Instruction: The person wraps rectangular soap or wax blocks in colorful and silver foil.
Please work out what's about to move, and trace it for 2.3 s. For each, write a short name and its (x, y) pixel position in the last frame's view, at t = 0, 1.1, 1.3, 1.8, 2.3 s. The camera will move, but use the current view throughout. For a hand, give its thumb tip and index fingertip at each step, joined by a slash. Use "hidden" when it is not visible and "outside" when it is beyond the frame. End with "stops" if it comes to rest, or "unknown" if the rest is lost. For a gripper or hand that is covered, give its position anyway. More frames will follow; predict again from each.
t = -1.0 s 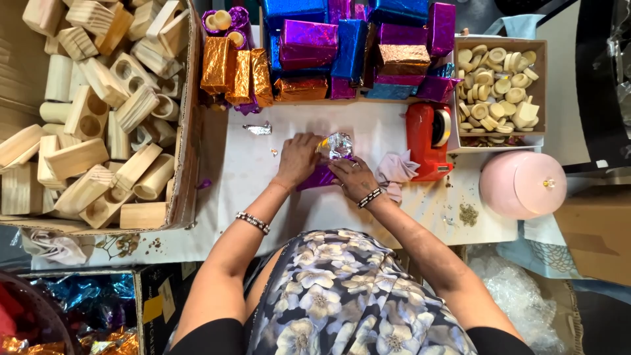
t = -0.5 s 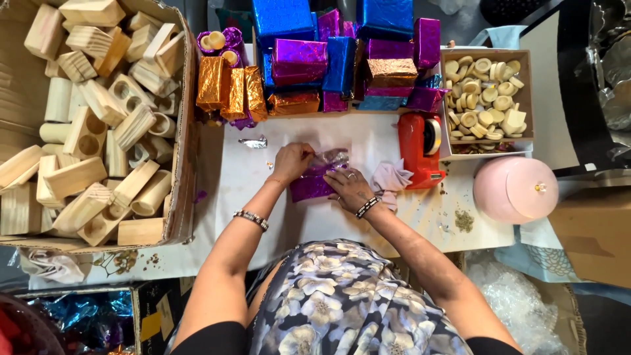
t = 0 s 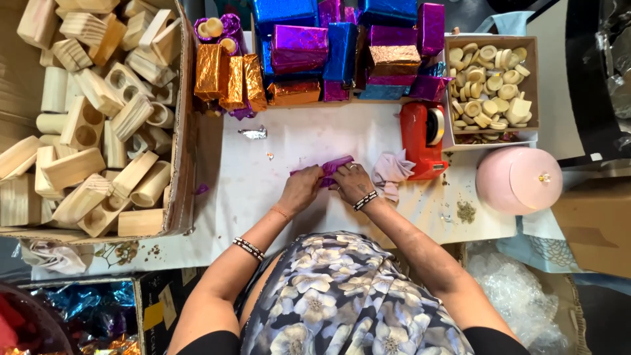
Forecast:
left hand: (323, 180)/(321, 178) (316, 191)/(323, 183) (316, 193)/(322, 185) (318, 186)/(321, 181) (316, 175)/(320, 168)
right hand: (331, 189)/(333, 174) (349, 182)/(350, 170) (335, 192)/(330, 170) (343, 185)/(333, 174) (338, 181)/(335, 164)

